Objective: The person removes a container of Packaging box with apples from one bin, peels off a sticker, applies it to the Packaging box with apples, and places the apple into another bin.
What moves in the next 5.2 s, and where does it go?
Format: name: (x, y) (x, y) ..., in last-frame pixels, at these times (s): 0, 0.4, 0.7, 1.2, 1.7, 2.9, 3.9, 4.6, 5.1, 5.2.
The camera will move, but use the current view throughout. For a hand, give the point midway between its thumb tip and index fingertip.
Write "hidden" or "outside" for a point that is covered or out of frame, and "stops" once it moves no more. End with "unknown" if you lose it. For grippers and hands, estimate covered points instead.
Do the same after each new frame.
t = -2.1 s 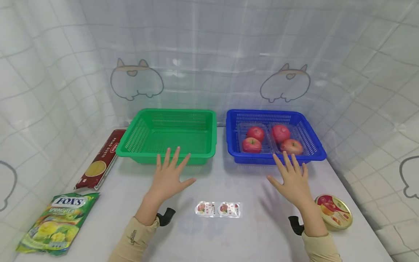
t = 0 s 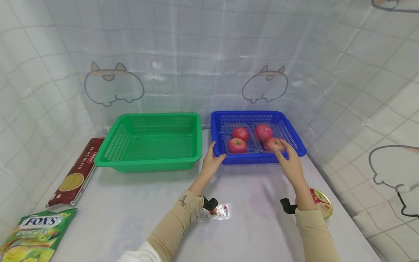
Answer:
clear plastic box of two apples: (269, 138) (269, 138) (269, 138) (268, 137) (267, 137) (269, 134) (266, 124) (247, 124) (240, 125) (240, 125)
left hand: (214, 147) (214, 148) (214, 149) (214, 149) (214, 149) (214, 150) (215, 147) (228, 131) (219, 129) (218, 129)
right hand: (274, 144) (275, 131) (275, 132) (275, 133) (272, 135) (274, 132) (278, 125) (258, 125) (248, 132) (246, 133)

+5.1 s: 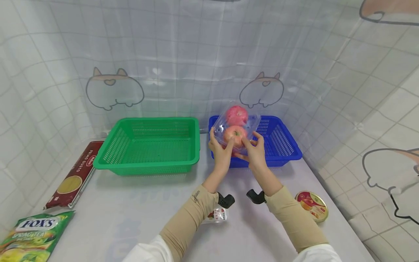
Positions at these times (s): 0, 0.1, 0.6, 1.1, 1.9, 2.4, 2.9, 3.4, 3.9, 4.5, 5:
clear plastic box of two apples: (236, 127) (236, 128) (232, 132) (224, 140) (213, 160) (210, 179) (208, 187) stops
left hand: (217, 132) (216, 132) (207, 130) (193, 131) (181, 148) (180, 173) (178, 183) (178, 182) (178, 183) (169, 183) (162, 196)
right hand: (244, 135) (243, 136) (255, 135) (247, 130) (233, 157) (230, 174) (226, 182) (221, 182) (222, 182) (211, 211) (210, 220)

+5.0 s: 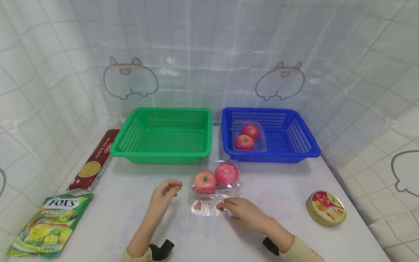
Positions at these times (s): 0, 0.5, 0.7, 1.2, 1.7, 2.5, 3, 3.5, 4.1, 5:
fruit label sticker: (223, 207) (227, 215) (228, 219) (223, 228) (226, 228) (224, 209) (223, 181) (217, 177) stops
clear backing strip with sticker: (213, 207) (216, 212) (217, 217) (215, 231) (215, 228) stops
left hand: (173, 187) (198, 208) (211, 219) (212, 229) (211, 224) (210, 224) (208, 189) (208, 175) (205, 171) (209, 174)
right hand: (220, 214) (223, 216) (222, 220) (217, 228) (216, 230) (220, 202) (224, 177) (214, 175) stops

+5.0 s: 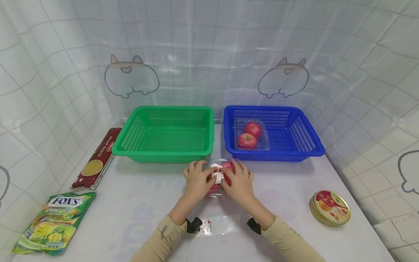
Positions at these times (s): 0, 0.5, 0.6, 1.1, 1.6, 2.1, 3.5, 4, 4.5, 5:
clear plastic box of two apples: (217, 178) (217, 178) (217, 178) (218, 178) (218, 179) (216, 185) (224, 175) (207, 157) (202, 153) (196, 140)
fruit label sticker: (218, 174) (218, 174) (217, 174) (217, 173) (217, 175) (217, 181) (224, 167) (207, 151) (204, 147) (197, 135)
left hand: (210, 174) (208, 174) (207, 174) (196, 167) (193, 167) (191, 171) (198, 178) (183, 165) (178, 161) (168, 149)
right hand: (216, 176) (218, 176) (218, 176) (232, 171) (232, 173) (232, 178) (240, 142) (229, 151) (216, 156) (209, 144)

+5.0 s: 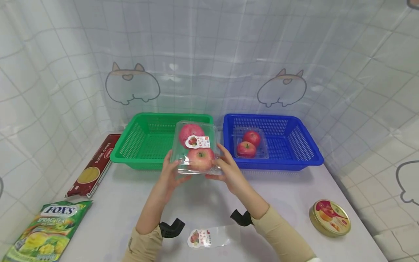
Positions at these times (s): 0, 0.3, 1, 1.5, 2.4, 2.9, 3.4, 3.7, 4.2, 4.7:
clear plastic box of two apples: (196, 148) (190, 139) (183, 133) (186, 138) (187, 142) stops
fruit label sticker: (198, 142) (191, 134) (184, 128) (187, 132) (188, 137) stops
left hand: (168, 157) (144, 153) (112, 155) (113, 156) (114, 156) (114, 156) (114, 156) (112, 155) (129, 150) (169, 142)
right hand: (210, 152) (202, 143) (191, 136) (193, 139) (194, 144) (193, 140) (191, 132) (194, 132) (207, 136) (228, 136)

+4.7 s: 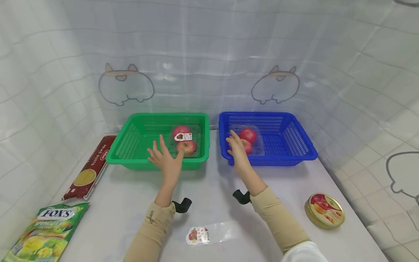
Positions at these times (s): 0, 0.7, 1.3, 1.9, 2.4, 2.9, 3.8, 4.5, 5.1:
clear plastic box of two apples: (248, 140) (248, 140) (245, 141) (244, 141) (244, 140) (249, 132) (248, 129) (242, 132) (235, 140)
left hand: (165, 141) (213, 139) (227, 146) (226, 149) (226, 149) (225, 149) (230, 129) (221, 129) (206, 130)
right hand: (224, 134) (247, 132) (255, 132) (250, 138) (251, 137) (259, 130) (258, 128) (256, 130) (261, 128)

